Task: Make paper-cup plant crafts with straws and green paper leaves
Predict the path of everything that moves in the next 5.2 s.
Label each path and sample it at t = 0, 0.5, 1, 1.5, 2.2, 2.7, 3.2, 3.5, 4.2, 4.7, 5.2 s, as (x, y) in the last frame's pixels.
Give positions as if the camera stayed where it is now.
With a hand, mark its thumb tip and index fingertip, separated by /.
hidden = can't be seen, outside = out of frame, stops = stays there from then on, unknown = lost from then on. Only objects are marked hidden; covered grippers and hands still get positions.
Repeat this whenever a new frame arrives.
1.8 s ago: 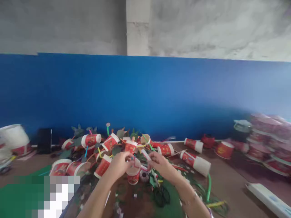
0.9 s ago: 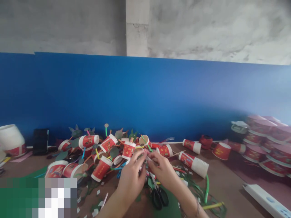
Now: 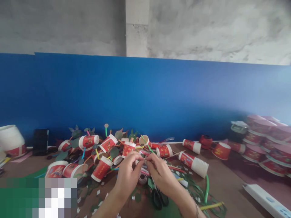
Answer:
red paper cup with blue and pink straws: (132, 175) (132, 175) (132, 175) (132, 175) (132, 177) (132, 178) (132, 179) (133, 177) (137, 197) (136, 191) (136, 189)
short strip of white double-sided tape: (145, 159) (145, 159) (155, 148) hidden hidden hidden hidden hidden hidden hidden hidden
left hand: (142, 159)/(143, 163) (141, 165)/(145, 164) (121, 157)/(123, 158) (134, 153)/(135, 157) (131, 163)/(133, 155) (132, 164)/(134, 163) (134, 163)/(135, 165) (135, 164)/(135, 166) (139, 176)/(137, 172) (142, 170)/(138, 168) (139, 170)/(139, 169)
right hand: (148, 161)/(147, 167) (147, 162)/(147, 167) (158, 151)/(158, 156) (143, 158)/(142, 156) (137, 161)/(136, 164) (137, 162)/(136, 164) (138, 162)/(137, 165) (137, 163)/(138, 159) (140, 174)/(142, 173) (141, 165)/(142, 168) (137, 163)/(142, 166)

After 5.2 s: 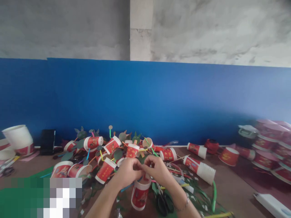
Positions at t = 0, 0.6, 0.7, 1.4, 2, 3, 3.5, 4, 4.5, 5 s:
red paper cup with blue and pink straws: (140, 193) (144, 199) (142, 188) hidden hidden hidden (143, 184) (144, 191) (142, 184) (144, 177)
left hand: (143, 173)/(143, 173) (147, 174)/(142, 172) (145, 167)/(141, 168) (139, 164)/(141, 165) (139, 165)/(142, 167) (140, 164)/(142, 166) (143, 166)/(144, 168) (144, 170)/(146, 170) (143, 165)/(143, 166) (141, 161)/(140, 163)
right hand: (141, 166)/(146, 169) (146, 165)/(147, 169) (146, 159)/(146, 162) (145, 162)/(142, 166) (146, 163)/(143, 167) (147, 163)/(144, 167) (148, 165)/(146, 168) (151, 168)/(150, 169) (154, 157)/(152, 154) (147, 157)/(146, 153)

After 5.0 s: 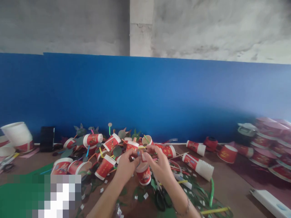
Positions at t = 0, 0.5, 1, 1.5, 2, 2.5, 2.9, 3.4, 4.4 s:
red paper cup with blue and pink straws: (143, 174) (141, 174) (139, 174) (142, 184) (142, 182) (143, 184) (142, 186) (142, 189) (139, 184)
round dark green paper leaf: hidden hidden (140, 162) (143, 154) (143, 155) (143, 155) (142, 156) (144, 158) (138, 157)
left hand: (141, 158)/(139, 159) (141, 153)/(137, 157) (138, 152)/(133, 153) (146, 163)/(145, 159) (147, 164)/(146, 158) (146, 160)/(145, 159) (146, 162)/(145, 160) (149, 165)/(147, 165) (140, 160)/(139, 164)
right hand: (146, 154)/(146, 151) (137, 170)/(136, 171) (144, 162)/(147, 161) (147, 155)/(150, 156) (147, 156)/(150, 157) (147, 158)/(149, 158) (147, 159)/(149, 159) (147, 160)/(145, 162) (147, 157)/(144, 157)

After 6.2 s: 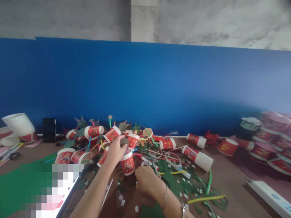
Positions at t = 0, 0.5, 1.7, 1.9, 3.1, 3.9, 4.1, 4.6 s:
red paper cup with blue and pink straws: (127, 163) (126, 163) (119, 163) stops
round dark green paper leaf: (124, 142) (123, 142) (118, 144) stops
left hand: (125, 144)/(125, 137) (125, 144)/(125, 137) (143, 145)/(146, 153) (142, 144)/(146, 147) (147, 153)/(150, 151) (146, 151)/(148, 153) (146, 150)/(147, 152) (146, 151)/(145, 154)
right hand: (139, 183)/(137, 180) (143, 182)/(139, 180) (145, 151)/(144, 151) (146, 153)/(142, 148) (152, 152)/(152, 155) (148, 151)/(146, 157) stops

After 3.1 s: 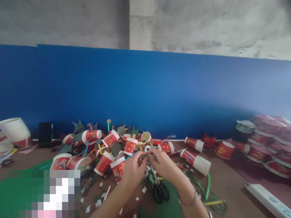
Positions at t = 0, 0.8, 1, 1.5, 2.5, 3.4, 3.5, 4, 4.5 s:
left hand: (146, 157)/(148, 156) (144, 155)/(146, 157) (144, 154)/(145, 156) (144, 155)/(143, 158) (141, 149)/(146, 149) (142, 150)/(146, 147) (142, 150)/(147, 148) (144, 151)/(148, 149) (145, 156)/(143, 159)
right hand: (151, 156)/(150, 159) (146, 155)/(144, 161) (147, 155)/(145, 162) (146, 154)/(146, 162) (148, 148)/(149, 153) (142, 165)/(141, 168) (142, 165)/(142, 168) (143, 166)/(144, 168) (146, 161)/(149, 155)

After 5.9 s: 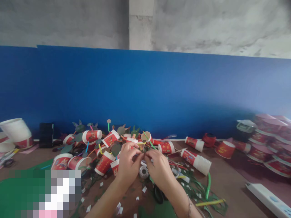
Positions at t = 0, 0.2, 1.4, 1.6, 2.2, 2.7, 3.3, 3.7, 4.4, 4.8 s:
red paper cup with blue and pink straws: (115, 167) (115, 167) (115, 167) (115, 167) (136, 184) (139, 186) (139, 186) (140, 183) (126, 172) (123, 169)
round dark green paper leaf: (116, 149) (116, 149) (116, 149) (116, 149) (142, 161) (145, 163) (144, 163) (143, 163) (128, 151) (124, 149)
left hand: (142, 153)/(142, 156) (142, 154)/(143, 158) (128, 147)/(131, 142) (107, 148)/(110, 137) (139, 160)/(139, 146) (142, 163)/(141, 147) (142, 162)/(142, 147) (142, 161)/(142, 160) (126, 148)/(126, 150) (121, 149)/(122, 144)
right hand: (147, 155)/(144, 161) (147, 156)/(145, 164) (149, 155)/(149, 158) (149, 154)/(149, 158) (150, 150)/(149, 153) (147, 154)/(145, 157) (146, 157)/(143, 160) (145, 157)/(142, 159) (136, 192)/(132, 194) (133, 191)/(130, 188)

